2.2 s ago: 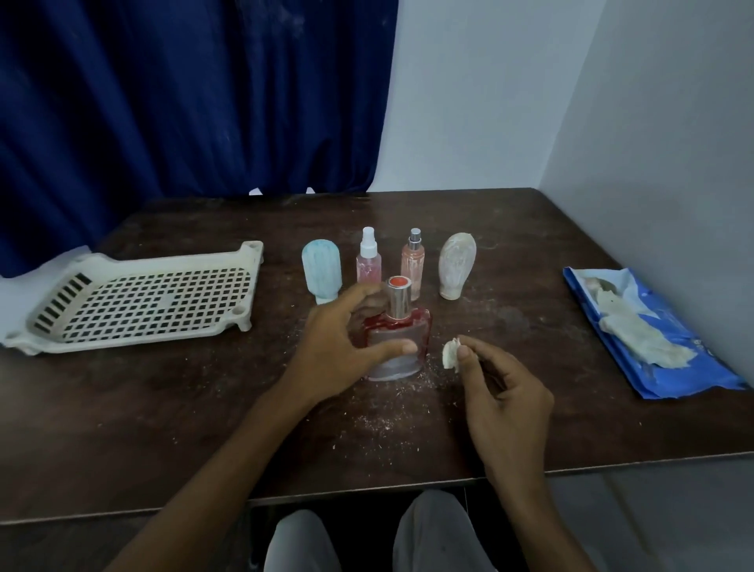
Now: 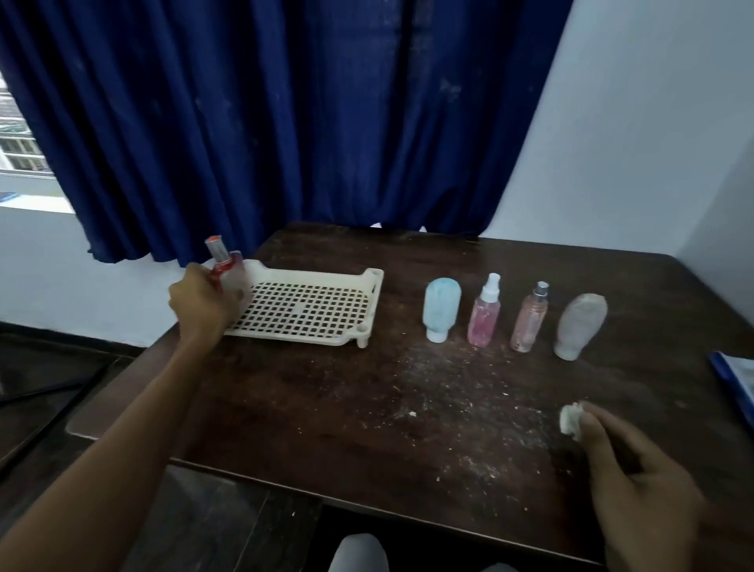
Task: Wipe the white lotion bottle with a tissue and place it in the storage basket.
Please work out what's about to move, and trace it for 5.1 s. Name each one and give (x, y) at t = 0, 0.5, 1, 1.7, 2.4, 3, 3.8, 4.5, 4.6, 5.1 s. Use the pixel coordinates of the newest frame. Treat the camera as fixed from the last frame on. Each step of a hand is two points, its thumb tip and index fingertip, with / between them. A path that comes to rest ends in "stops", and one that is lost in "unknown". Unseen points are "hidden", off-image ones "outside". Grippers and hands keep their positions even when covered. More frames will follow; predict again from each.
white lotion bottle: (580, 326) (580, 326) (580, 326) (598, 324) (552, 398) (556, 392) (520, 381) (516, 386) stops
crumpled white tissue: hidden (580, 419) (599, 417) (597, 416) (591, 413) (587, 407) (558, 406) (535, 413) (540, 408) (524, 419)

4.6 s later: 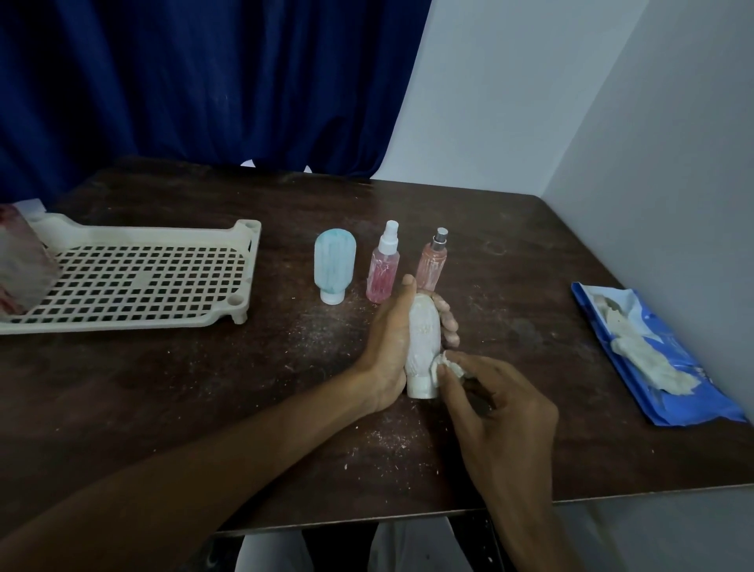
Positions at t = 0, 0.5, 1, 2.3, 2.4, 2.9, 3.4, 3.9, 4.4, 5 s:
crumpled white tissue: (448, 367) (433, 382) (434, 372) (445, 361) (440, 360) (448, 359) (436, 356) (434, 370) (431, 366) (432, 358)
left hand: (414, 275)/(447, 313) (412, 274)/(444, 314) (414, 275)/(444, 313) (421, 279)/(443, 314) (419, 280)/(441, 313) (423, 280)/(443, 315) (418, 278)/(443, 315) (416, 279)/(445, 316) (424, 300)/(454, 310) (422, 300)/(449, 309)
right hand: (444, 374)/(446, 356) (429, 389)/(430, 370) (432, 381)/(434, 362) (441, 368)/(451, 347) (436, 368)/(445, 348) (443, 365)/(449, 347) (433, 366)/(438, 343) (431, 383)/(435, 358) (429, 380)/(431, 355) (429, 369)/(431, 347)

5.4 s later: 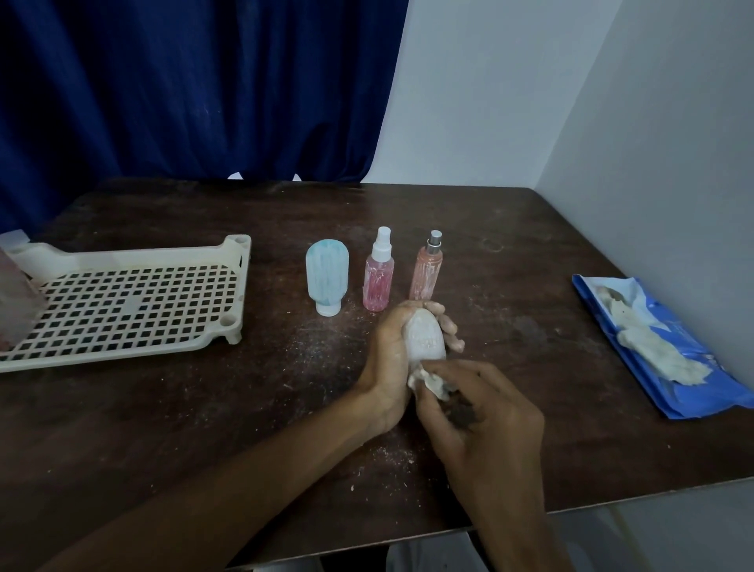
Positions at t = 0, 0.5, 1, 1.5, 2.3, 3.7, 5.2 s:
white lotion bottle: (424, 354) (422, 352) (416, 345) (413, 340) stops
crumpled white tissue: (428, 381) (470, 361) (437, 352) (433, 346) (431, 338) (428, 329) (435, 311)
left hand: (420, 307)/(446, 314) (413, 292)/(454, 309) (414, 287)/(449, 305) (406, 285)/(440, 302) (399, 280)/(431, 297) stops
right hand: (425, 392)/(426, 367) (458, 367)/(469, 345) (439, 363)/(446, 339) (438, 353)/(438, 335) (431, 342)/(434, 322) (427, 332)/(431, 311) (435, 318)/(438, 299)

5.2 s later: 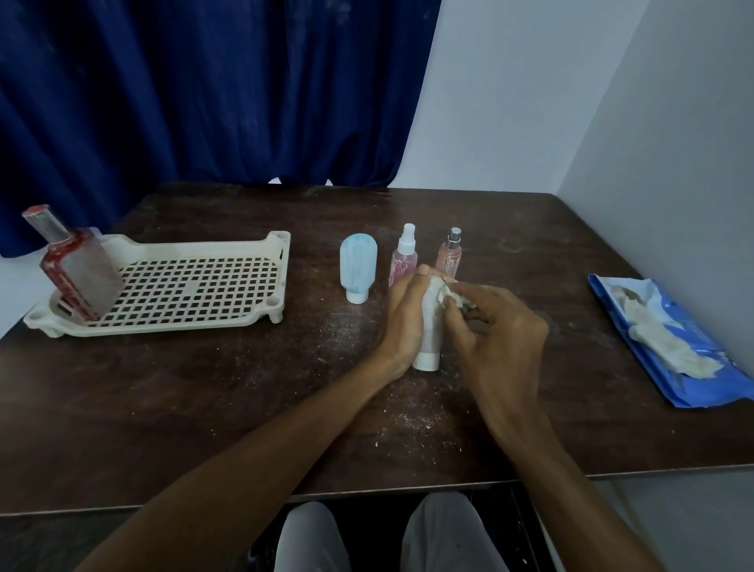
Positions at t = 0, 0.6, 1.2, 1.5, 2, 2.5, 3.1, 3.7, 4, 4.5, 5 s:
white lotion bottle: (431, 323) (428, 326) (431, 325) (432, 326) (431, 327) (435, 323) (436, 323) (426, 320) (421, 313) (412, 309) (409, 305)
crumpled white tissue: (452, 296) (440, 297) (442, 287) (444, 285) (439, 287) (453, 278) (457, 279) (440, 277) (433, 270) (426, 279) (416, 289)
left hand: (425, 269)/(447, 287) (423, 271)/(449, 288) (414, 259)/(458, 288) (412, 262)/(459, 293) (408, 265)/(455, 292) (417, 265)/(458, 300) (419, 261)/(465, 292) (409, 252)/(455, 277) (397, 254)/(443, 277) (393, 251)/(442, 265) (393, 246)/(440, 257)
right hand: (452, 302)/(455, 285) (442, 305)/(445, 284) (444, 296)/(447, 274) (447, 293)/(449, 271) (441, 294)/(441, 273) (456, 276)/(453, 264) (461, 274)/(451, 273) (446, 278)/(442, 261) (436, 269)/(430, 254) (433, 280)/(432, 262) (422, 291)/(421, 275)

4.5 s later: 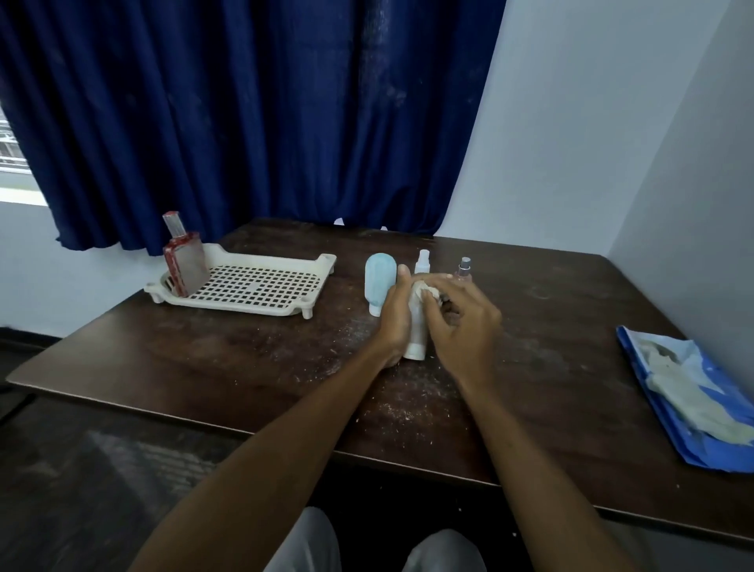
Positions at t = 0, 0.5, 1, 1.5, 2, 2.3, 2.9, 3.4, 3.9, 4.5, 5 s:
crumpled white tissue: (428, 291) (419, 299) (425, 303) (417, 305) (424, 311) (418, 315) (415, 322) (424, 323) (429, 320) (422, 311) (414, 322)
right hand: (433, 293)/(434, 277) (424, 302)/(424, 287) (428, 306)/(430, 290) (416, 308)/(418, 293) (420, 314)/(421, 298) (415, 318)/(413, 301) (413, 324)/(409, 306) (418, 324)/(415, 311) (425, 319)/(422, 305) (420, 311)/(419, 301) (412, 325)/(408, 309)

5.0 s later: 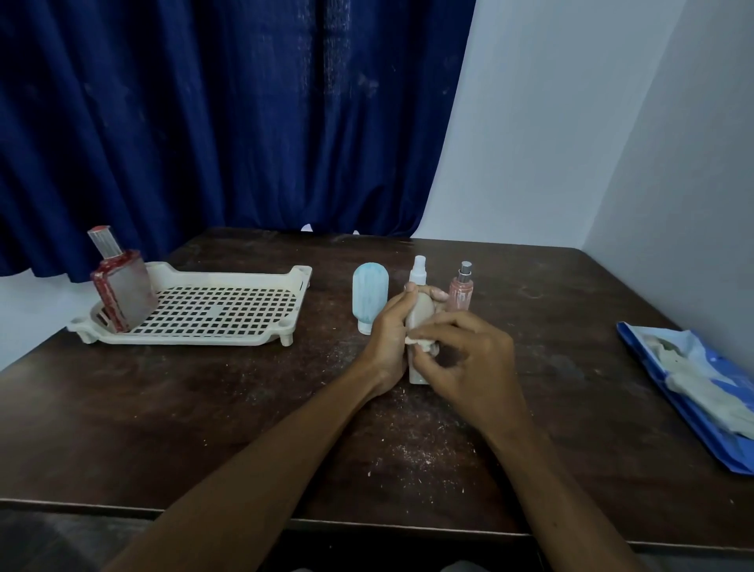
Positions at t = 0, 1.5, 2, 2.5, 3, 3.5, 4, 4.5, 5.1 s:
white lotion bottle: (419, 336) (425, 334) (432, 333) (432, 337) (437, 339) stops
crumpled white tissue: (421, 342) (460, 329) (466, 323) (481, 310) (449, 299) (447, 304) (451, 295) (439, 306) (439, 318)
left hand: (415, 285)/(446, 302) (452, 302)/(445, 279) (416, 284)/(456, 300) (415, 290)/(455, 304) (426, 289)/(462, 298) (426, 289)/(460, 302) stops
right hand: (418, 345)/(412, 328) (449, 327)/(454, 317) (460, 323)/(459, 311) (481, 306)/(478, 299) (452, 300)/(456, 278) (447, 309)/(448, 290) (453, 305)/(454, 285) (443, 319)/(445, 297) (441, 328)/(444, 307)

